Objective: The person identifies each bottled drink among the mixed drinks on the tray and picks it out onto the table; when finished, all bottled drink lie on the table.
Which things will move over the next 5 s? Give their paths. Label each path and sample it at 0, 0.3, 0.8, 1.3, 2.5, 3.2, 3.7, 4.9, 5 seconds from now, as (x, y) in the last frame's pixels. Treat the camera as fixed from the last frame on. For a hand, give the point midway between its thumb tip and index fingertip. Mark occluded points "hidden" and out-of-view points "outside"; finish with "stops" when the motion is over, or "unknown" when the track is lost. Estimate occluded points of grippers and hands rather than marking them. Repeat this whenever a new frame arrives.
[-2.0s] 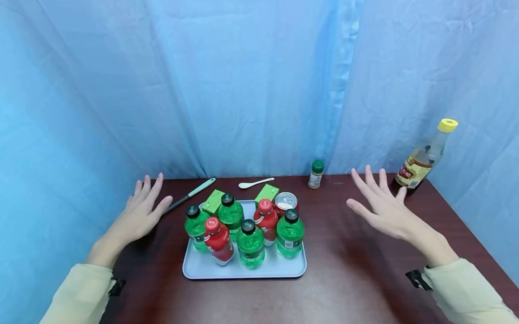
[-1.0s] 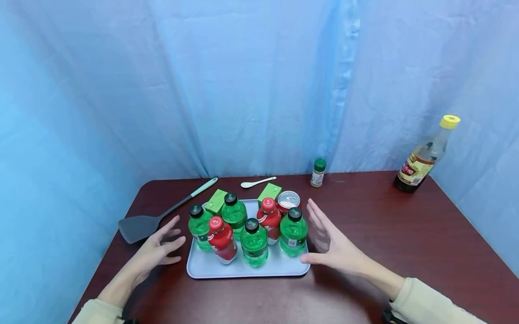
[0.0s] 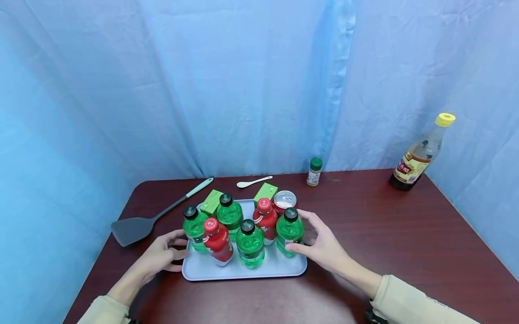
green plastic bottle with black cap: (289, 232) (290, 232) (290, 232) (290, 232) (313, 212) (337, 197) (344, 194) stops
right hand: (292, 228) (292, 227) (292, 227) (293, 228) (318, 208) (342, 192) (349, 188) stops

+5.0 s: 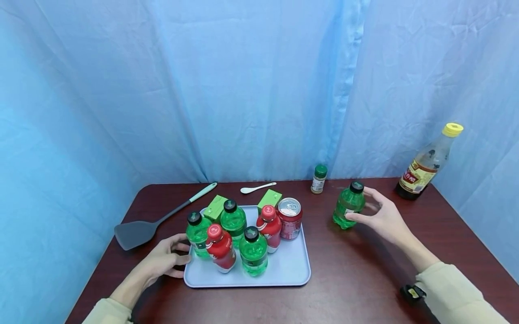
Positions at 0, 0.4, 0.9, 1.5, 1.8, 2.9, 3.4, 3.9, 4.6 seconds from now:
right hand: (355, 199) (355, 200) (354, 200) (363, 191) (362, 191) (287, 217) (275, 219) (273, 218) (277, 221)

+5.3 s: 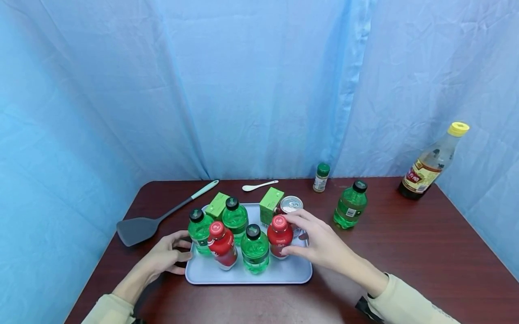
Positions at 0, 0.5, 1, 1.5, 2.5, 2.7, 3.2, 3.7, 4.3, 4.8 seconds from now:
red drink bottle with red cap: (280, 237) (283, 241) (286, 242) (287, 241) (292, 236) (295, 235) (310, 232) (337, 227) (375, 215) (390, 204)
right hand: (284, 235) (285, 242) (287, 241) (288, 239) (294, 232) (297, 231) (313, 225) (342, 220) (384, 210) (397, 199)

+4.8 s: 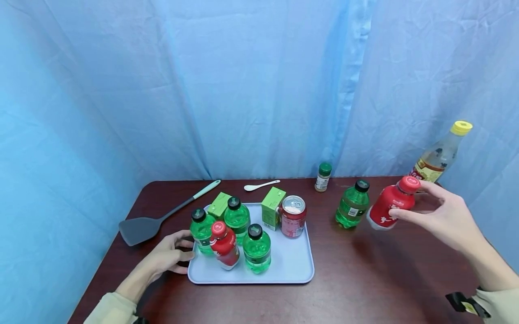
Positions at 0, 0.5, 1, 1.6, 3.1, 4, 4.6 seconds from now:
right hand: (400, 198) (397, 192) (398, 196) (397, 198) (400, 195) (354, 213) (302, 224)

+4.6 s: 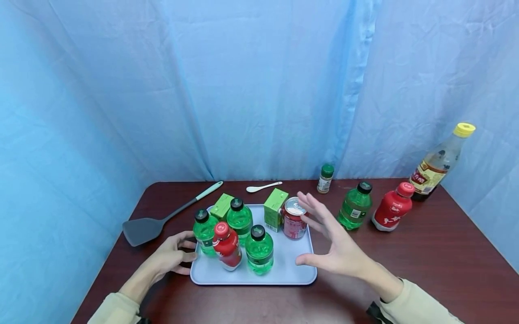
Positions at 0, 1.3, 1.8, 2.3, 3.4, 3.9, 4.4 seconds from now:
green plastic bottle with black cap: (259, 251) (259, 251) (259, 250) (259, 250) (260, 250) (263, 249) (269, 247)
right hand: (305, 225) (260, 239) (260, 243) (260, 243) (261, 243) (265, 242) (270, 241)

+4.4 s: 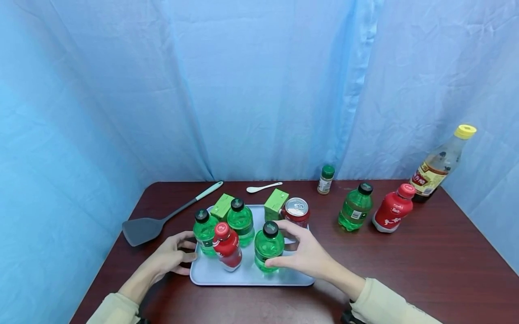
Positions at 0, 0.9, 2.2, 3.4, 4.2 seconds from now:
green plastic bottle with black cap: (269, 248) (308, 250) (423, 222) (439, 215) (433, 214)
right hand: (270, 241) (311, 241) (427, 216) (444, 204) (437, 205)

